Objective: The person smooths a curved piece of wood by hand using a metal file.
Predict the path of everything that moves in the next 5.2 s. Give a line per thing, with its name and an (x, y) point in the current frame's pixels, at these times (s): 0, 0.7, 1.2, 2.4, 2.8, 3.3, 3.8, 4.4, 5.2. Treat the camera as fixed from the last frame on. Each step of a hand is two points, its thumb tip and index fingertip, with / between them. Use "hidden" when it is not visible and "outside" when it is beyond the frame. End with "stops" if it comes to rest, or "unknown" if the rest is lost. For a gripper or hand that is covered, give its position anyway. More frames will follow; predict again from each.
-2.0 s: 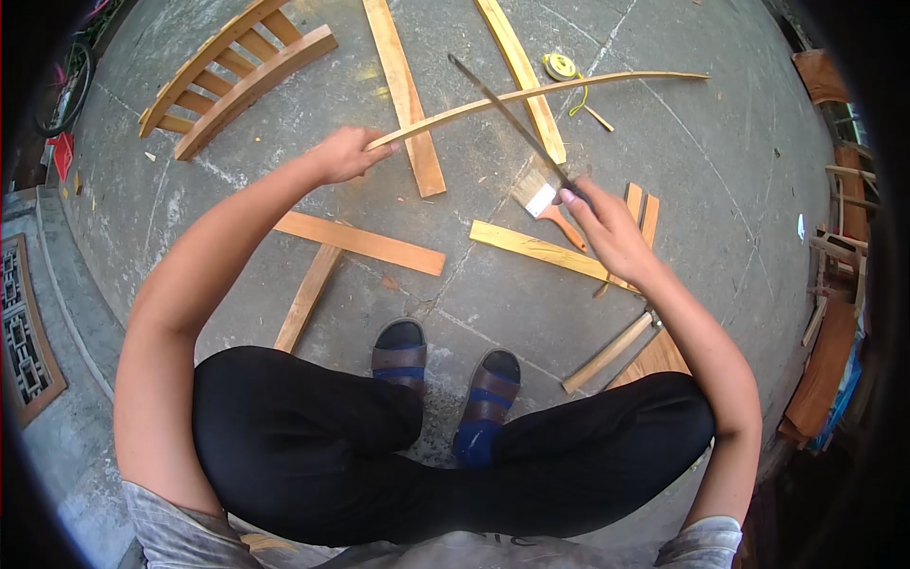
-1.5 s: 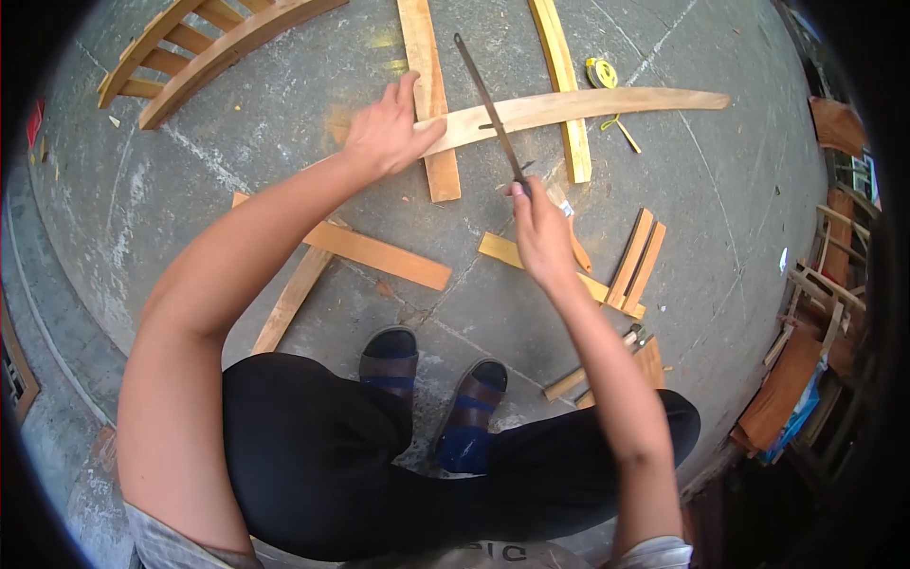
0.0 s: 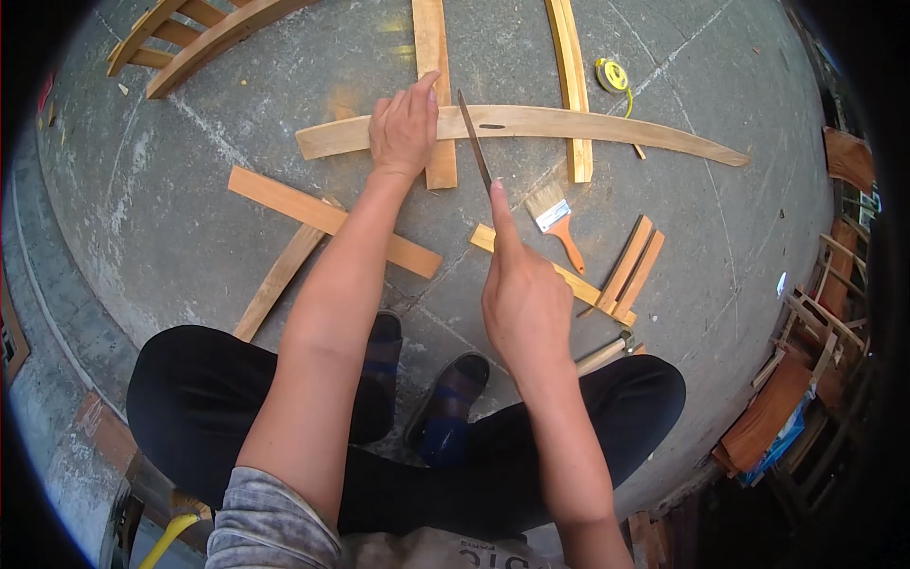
long curved wooden slat with a slot: (523, 122) (525, 137) (534, 157) (523, 155) (524, 156) (526, 156) (531, 155) (523, 154) (535, 159)
thin metal file with dark handle: (479, 154) (476, 193) (476, 220) (467, 181) (461, 173) (453, 189) (460, 181) (463, 164) (516, 191)
left hand: (432, 96)/(437, 72) (432, 127)/(426, 99) (422, 127)/(408, 102) (441, 112)/(427, 80) (442, 112)/(426, 81) (442, 114)/(424, 81) (442, 112)/(427, 81) (442, 113)/(426, 82) (458, 117)/(438, 87)
right hand: (502, 265)/(507, 190) (501, 318)/(504, 227) (495, 344)/(504, 263) (488, 312)/(496, 228) (476, 301)/(483, 220) (467, 314)/(473, 230) (475, 301)/(480, 220) (477, 274)/(485, 198) (567, 263)/(550, 205)

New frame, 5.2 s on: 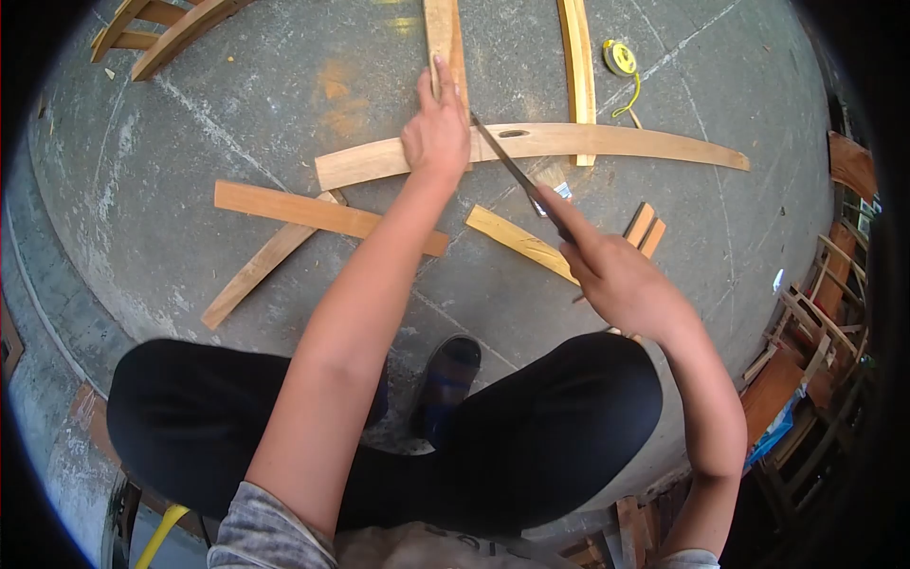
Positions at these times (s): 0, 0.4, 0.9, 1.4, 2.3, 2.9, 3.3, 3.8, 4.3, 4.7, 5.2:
long curved wooden slat with a slot: (537, 139) (546, 147) (553, 145) (556, 145) (579, 154) (578, 170) (575, 176) (573, 167) (565, 165) stops
thin metal file with dark handle: (518, 174) (508, 202) (502, 169) (502, 168) (513, 191) (518, 224) (519, 226) (512, 212) (515, 212) (514, 211) (514, 228)
left hand: (457, 93)/(436, 61) (480, 104)/(458, 70) (478, 105)/(465, 62) (477, 107)/(467, 62) (482, 171)/(450, 113) (487, 185)/(472, 166) (497, 192)/(464, 173) stops
right hand: (569, 253)/(553, 190) (516, 260)/(516, 272) (507, 223)/(507, 232) (506, 225)/(506, 231) (518, 226)/(516, 218) (512, 249)/(508, 237) (515, 270)/(518, 253) (517, 277)/(521, 267) (517, 281)/(517, 275) (514, 285)/(514, 279) (521, 302)/(539, 278)

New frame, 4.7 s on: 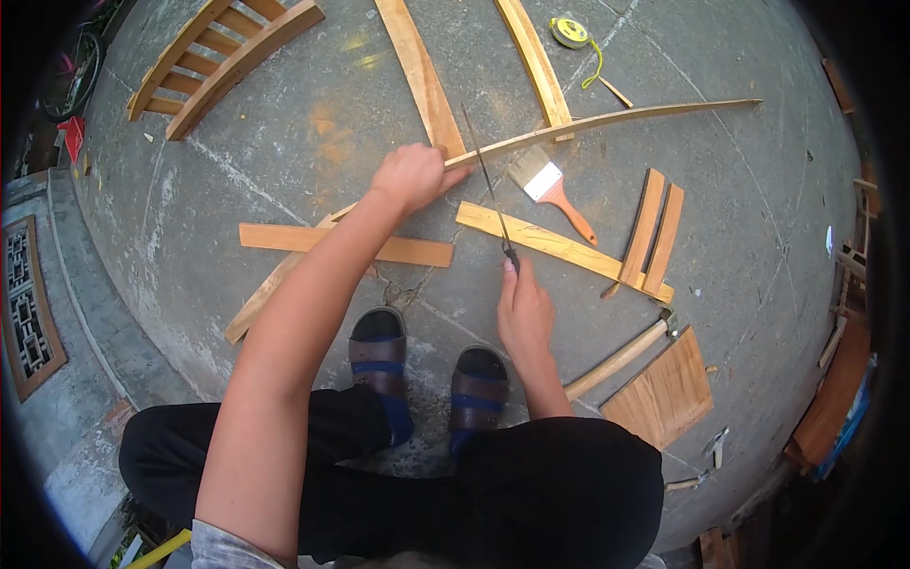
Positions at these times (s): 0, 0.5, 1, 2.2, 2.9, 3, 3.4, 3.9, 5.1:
thin metal file with dark handle: (492, 193) (498, 211) (503, 216) (490, 192) (476, 148) (471, 139) (473, 141) (467, 127) (480, 159)
right hand: (508, 269)/(512, 267) (521, 288)/(538, 261) (523, 308)/(527, 267) (515, 285)/(514, 243) (505, 243)/(499, 194) (499, 232)/(493, 180) (500, 246)/(494, 192) (499, 229)/(490, 169) (505, 272)/(501, 207)

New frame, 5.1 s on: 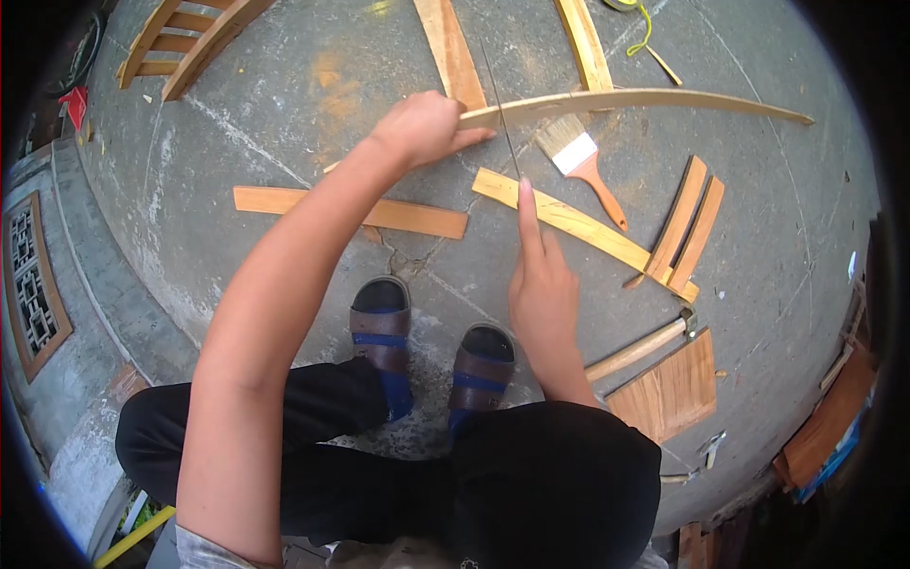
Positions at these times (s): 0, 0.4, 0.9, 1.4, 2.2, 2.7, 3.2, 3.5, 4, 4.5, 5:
thin metal file with dark handle: (505, 125) (506, 131) (493, 92) (492, 92) (503, 123) (480, 76) (503, 128) (498, 108) (494, 89) (500, 110) (501, 122)
right hand: (524, 257)/(526, 185) (523, 256)/(530, 188) (520, 213)/(518, 139) (521, 222)/(518, 151) (532, 233)/(524, 165) (523, 198)/(514, 128) (524, 239)/(523, 171) (522, 234)/(523, 165) (520, 213)/(518, 142) (531, 231)/(529, 167) (515, 250)/(515, 184)

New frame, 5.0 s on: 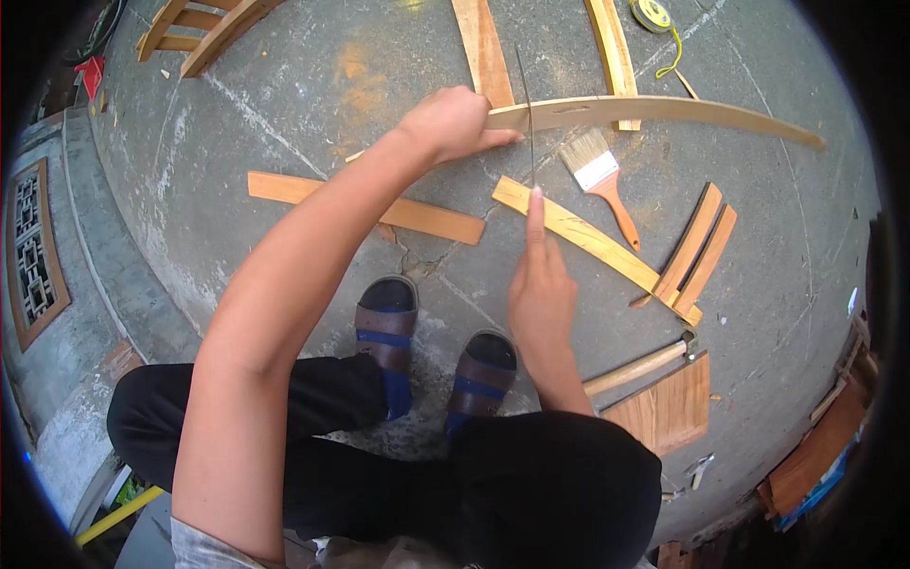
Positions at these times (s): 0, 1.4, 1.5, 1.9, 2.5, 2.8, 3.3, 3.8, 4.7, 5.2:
long curved wooden slat with a slot: (577, 111) (568, 85) (564, 86) (562, 87) (567, 91) (566, 94) (571, 94) (576, 95) (572, 97) (575, 87)
thin metal file with dark handle: (530, 134) (540, 153) (535, 129) (530, 109) (534, 144) (538, 186) (540, 141) (573, 199) (531, 113) (526, 100)
short yellow wooden strip: (601, 245) (601, 245) (601, 245) (601, 245) (601, 245) (601, 245) (589, 275) (583, 315) stops
left hand: (518, 143)/(472, 127) (487, 23)/outside (487, 25)/outside (487, 28)/outside (488, 24)/outside (485, 25)/outside (488, 24)/outside (490, 25)/outside (467, 122)/(446, 103) (474, 115)/(449, 110)
right hand: (532, 262)/(540, 198) (556, 267)/(558, 206) (556, 242)/(557, 186) (545, 221)/(549, 170) (540, 247)/(548, 196) (544, 213)/(547, 169) (550, 230)/(564, 185) (551, 284)/(569, 250) (533, 175)/(544, 148) (532, 219)/(534, 152)

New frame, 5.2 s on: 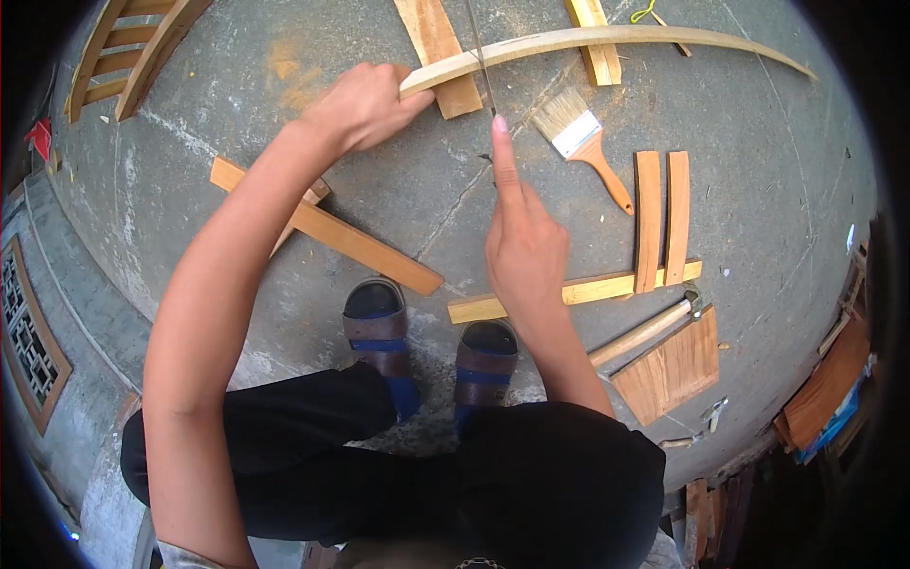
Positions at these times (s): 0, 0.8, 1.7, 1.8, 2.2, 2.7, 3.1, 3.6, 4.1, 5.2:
long curved wooden slat with a slot: (540, 43) (532, 38) (535, 36) (539, 35) (534, 31) (544, 35) (548, 42) (557, 47) (565, 37) (554, 40)
thin metal file with dark handle: (483, 68) (483, 66) (488, 54) (482, 43) (492, 70) (513, 86) (519, 98) (529, 111) (533, 115) (502, 60)
left hand: (425, 94)/(397, 92) (420, 83)/(385, 95) (431, 81)/(393, 94) (436, 84)/(394, 101) (442, 63)/(417, 45) (463, 68)/(442, 44) (471, 73)/(452, 54) stops
right hand: (510, 204)/(501, 130) (520, 206)/(508, 125) (520, 185)/(509, 107) (526, 174)/(509, 94) (531, 210)/(522, 134) (551, 223)/(544, 154) (557, 247)/(556, 170) (572, 277)/(569, 183) (575, 282)/(570, 182) (568, 206)/(549, 109)

